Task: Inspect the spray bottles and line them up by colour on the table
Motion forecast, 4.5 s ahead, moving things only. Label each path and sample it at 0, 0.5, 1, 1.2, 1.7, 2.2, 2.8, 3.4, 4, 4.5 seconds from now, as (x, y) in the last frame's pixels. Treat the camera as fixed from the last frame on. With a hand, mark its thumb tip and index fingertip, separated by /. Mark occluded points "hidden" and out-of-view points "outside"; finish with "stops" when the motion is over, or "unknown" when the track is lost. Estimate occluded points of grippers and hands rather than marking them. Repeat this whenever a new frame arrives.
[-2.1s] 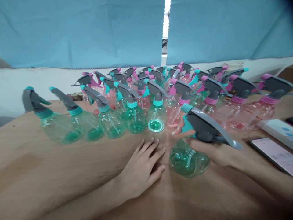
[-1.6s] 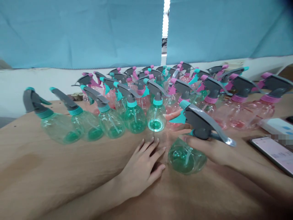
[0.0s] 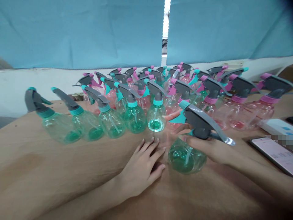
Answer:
green spray bottle with grey and teal head: (192, 139) (193, 142) (195, 144) (191, 146) (142, 168) (5, 201) (19, 140) (27, 134) (25, 130) (25, 130)
green spray bottle with grey and teal head: (55, 122) (55, 122) (55, 122) (55, 122) (55, 122) (55, 122) (55, 122) (56, 129) (44, 142) (64, 179)
left hand: (164, 167)/(166, 149) (164, 166)/(166, 150) (164, 165)/(166, 149) (167, 169)/(166, 149) (153, 206)/(144, 157) (42, 207)/(36, 180) (28, 144)/(20, 133) (36, 139)/(23, 127) outside (73, 218)/(61, 167)

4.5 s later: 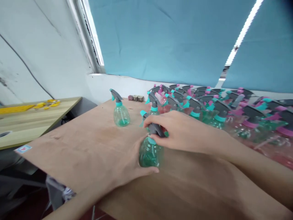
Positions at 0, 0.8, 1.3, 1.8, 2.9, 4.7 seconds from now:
green spray bottle with grey and teal head: (151, 143) (230, 161) (232, 160) (242, 153) (244, 153) (245, 154)
left hand: (158, 169)/(151, 135) (256, 207)/(231, 151) (243, 201)/(225, 149) (217, 181)/(214, 153) (204, 165)/(204, 151) (204, 166)/(203, 151)
right hand: (154, 133)/(144, 129) (231, 146)/(220, 135) (236, 139)/(228, 137) (236, 136)/(227, 133) (237, 138)/(228, 130) (240, 145)/(228, 133)

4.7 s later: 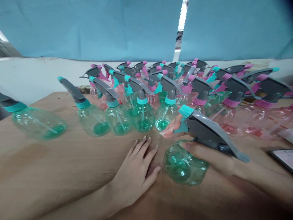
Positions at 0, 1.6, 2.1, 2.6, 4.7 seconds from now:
right hand: (183, 144)/(167, 133) (182, 148)/(169, 130) (183, 150)/(169, 129) (183, 147)/(173, 132) unknown

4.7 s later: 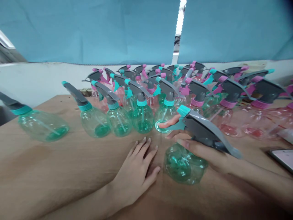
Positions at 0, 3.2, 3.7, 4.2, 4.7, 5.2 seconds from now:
green spray bottle with grey and teal head: hidden (189, 150) (190, 150) (191, 154) (192, 159) (172, 165)
left hand: (158, 168)/(158, 149) (158, 168)/(158, 149) (158, 168)/(158, 149) (157, 167)/(158, 149) (156, 168)/(159, 150) (161, 201)/(156, 157)

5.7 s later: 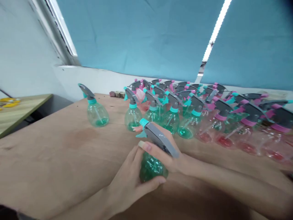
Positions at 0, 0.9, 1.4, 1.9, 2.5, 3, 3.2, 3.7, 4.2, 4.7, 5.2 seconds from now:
green spray bottle with grey and teal head: (155, 154) (107, 123) (112, 116) (114, 113) (115, 109) stops
green spray bottle with grey and teal head: (133, 112) (133, 112) (132, 116) (132, 115) (132, 117) (139, 135) (159, 145) (208, 154) (212, 152) (224, 151) (227, 146)
left hand: (162, 176)/(155, 145) (110, 129)/(104, 120) (115, 121)/(111, 112) (117, 118)/(111, 110) (112, 121)/(108, 111) (143, 159)/(133, 131) (166, 173)/(156, 135) (221, 190)/(207, 145) (218, 189)/(204, 144) (205, 180)/(197, 148) (192, 169)/(188, 148)
right hand: (143, 146)/(137, 133) (128, 102)/(135, 96) (128, 100)/(134, 95) (129, 99)/(134, 96) (128, 100)/(133, 98) (135, 116)/(139, 116) (158, 134)/(165, 131) (207, 146)/(202, 127) (214, 135)/(209, 128) (220, 132)/(214, 135) (223, 130)/(213, 124)

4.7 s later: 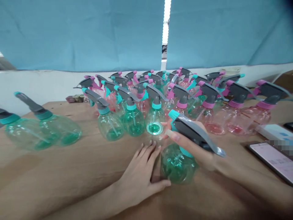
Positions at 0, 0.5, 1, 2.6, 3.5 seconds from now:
green spray bottle with grey and teal head: (182, 152) (184, 143) (184, 143) hidden (184, 143)
left hand: (172, 186)/(164, 148) (159, 175)/(157, 149) (160, 175)/(157, 150) (160, 173)/(157, 150) (160, 172)/(157, 150)
right hand: (167, 136)/(164, 139) (173, 130)/(165, 123) (170, 133)/(161, 129) unknown

